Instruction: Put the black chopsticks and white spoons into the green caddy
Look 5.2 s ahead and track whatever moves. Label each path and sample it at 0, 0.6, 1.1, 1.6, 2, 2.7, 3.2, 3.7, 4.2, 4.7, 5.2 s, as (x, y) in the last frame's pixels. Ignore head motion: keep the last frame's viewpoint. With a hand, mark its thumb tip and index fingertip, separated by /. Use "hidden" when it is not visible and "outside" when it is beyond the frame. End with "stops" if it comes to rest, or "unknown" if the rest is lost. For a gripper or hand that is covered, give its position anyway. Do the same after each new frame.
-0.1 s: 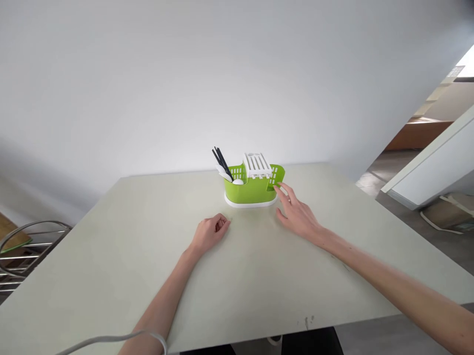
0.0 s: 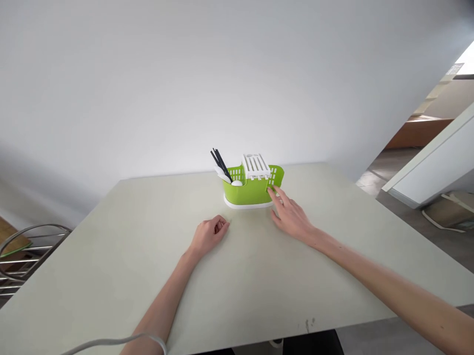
green and white utensil caddy: (251, 185) (252, 184) (282, 177) (302, 169) stops
right hand: (273, 209)/(268, 189) (271, 208)/(267, 190) (298, 200)/(298, 182) (320, 193)/(323, 175) (282, 211)/(285, 196) (256, 213)/(255, 203) stops

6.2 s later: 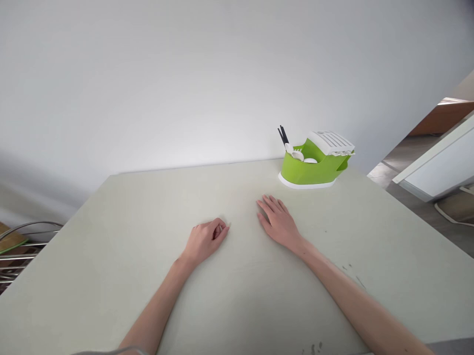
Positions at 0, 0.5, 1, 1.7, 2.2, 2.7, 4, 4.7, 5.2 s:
green and white utensil caddy: (315, 164) (315, 164) (315, 164) (315, 164) (313, 165) (293, 171) (250, 196) stops
left hand: (227, 227)/(222, 235) (228, 227)/(222, 235) (227, 227)/(222, 235) (225, 228)/(222, 235) (225, 228)/(221, 236) (225, 228)/(221, 236) (217, 219)/(213, 230) (210, 209)/(211, 221) (210, 210)/(212, 221)
right hand: (260, 214)/(257, 203) (260, 214)/(258, 203) (260, 214)/(257, 203) (318, 189)/(328, 175) (325, 188)/(329, 169) (305, 201)/(307, 178) (294, 212)/(288, 195) (293, 211)/(287, 210) (294, 213)/(286, 212)

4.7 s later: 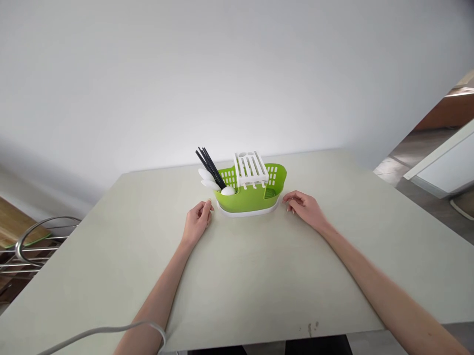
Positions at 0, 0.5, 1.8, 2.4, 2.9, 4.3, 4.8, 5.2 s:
bunch of black chopsticks: (212, 170) (212, 170) (226, 170) (134, 236) (129, 262) (135, 268) stops
bunch of white spoons: (215, 184) (215, 184) (215, 184) (215, 184) (215, 184) (215, 184) (227, 173) (228, 170)
left hand: (211, 201)/(212, 213) (212, 201)/(214, 213) (234, 135)/(227, 153) (120, 176)/(110, 182) (129, 207)/(127, 209) (232, 198)/(232, 163) (235, 182)/(229, 158) (230, 168)/(231, 163)

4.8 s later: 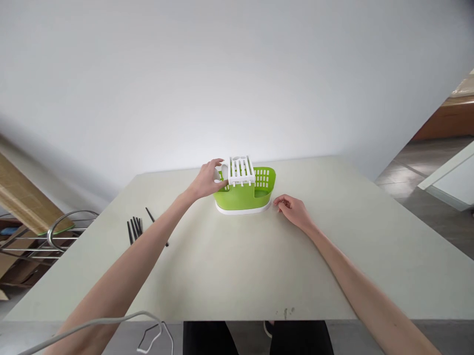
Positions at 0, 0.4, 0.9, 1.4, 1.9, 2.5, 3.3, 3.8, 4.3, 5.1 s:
bunch of white spoons: (222, 175) (223, 172) (222, 172) (220, 171) (209, 163) (171, 197) (172, 233) (168, 236) (165, 225) (165, 225)
left hand: (227, 182)/(224, 161) (225, 170)/(226, 166) (226, 168)/(225, 171) (225, 164)/(221, 164) (205, 143)/(200, 145) (163, 180)/(158, 188) (183, 214)/(173, 218) (184, 212)/(176, 218) (194, 193)/(190, 188) (246, 178)/(247, 163)

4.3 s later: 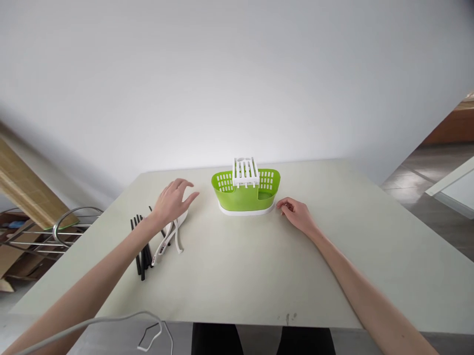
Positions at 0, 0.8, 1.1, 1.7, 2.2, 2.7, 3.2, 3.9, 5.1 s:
green and white utensil caddy: (246, 189) (240, 186) (212, 180) (174, 180) (169, 180) stops
left hand: (198, 193)/(194, 188) (251, 180)/(252, 165) (214, 172)/(216, 159) (170, 171)/(171, 160) (217, 198)/(219, 185) (237, 201)/(237, 208) stops

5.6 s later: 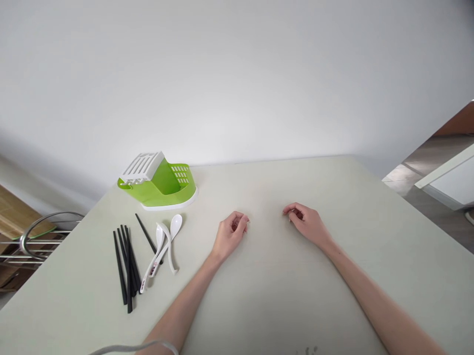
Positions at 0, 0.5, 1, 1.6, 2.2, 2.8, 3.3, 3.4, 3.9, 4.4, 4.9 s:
bunch of black chopsticks: (128, 264) (128, 264) (127, 277) (121, 273) (104, 279) (78, 290) (95, 248) (68, 252) (190, 234) (229, 251) (228, 256)
left hand: (248, 216)/(248, 224) (201, 217)/(202, 209) (150, 234)/(122, 227) (131, 241)/(119, 226) (120, 246)/(109, 243) (112, 253)/(110, 254) (112, 237)/(99, 253) (93, 229)/(77, 254) (199, 197)/(182, 226) (251, 213)/(245, 225) (231, 214)/(233, 211)

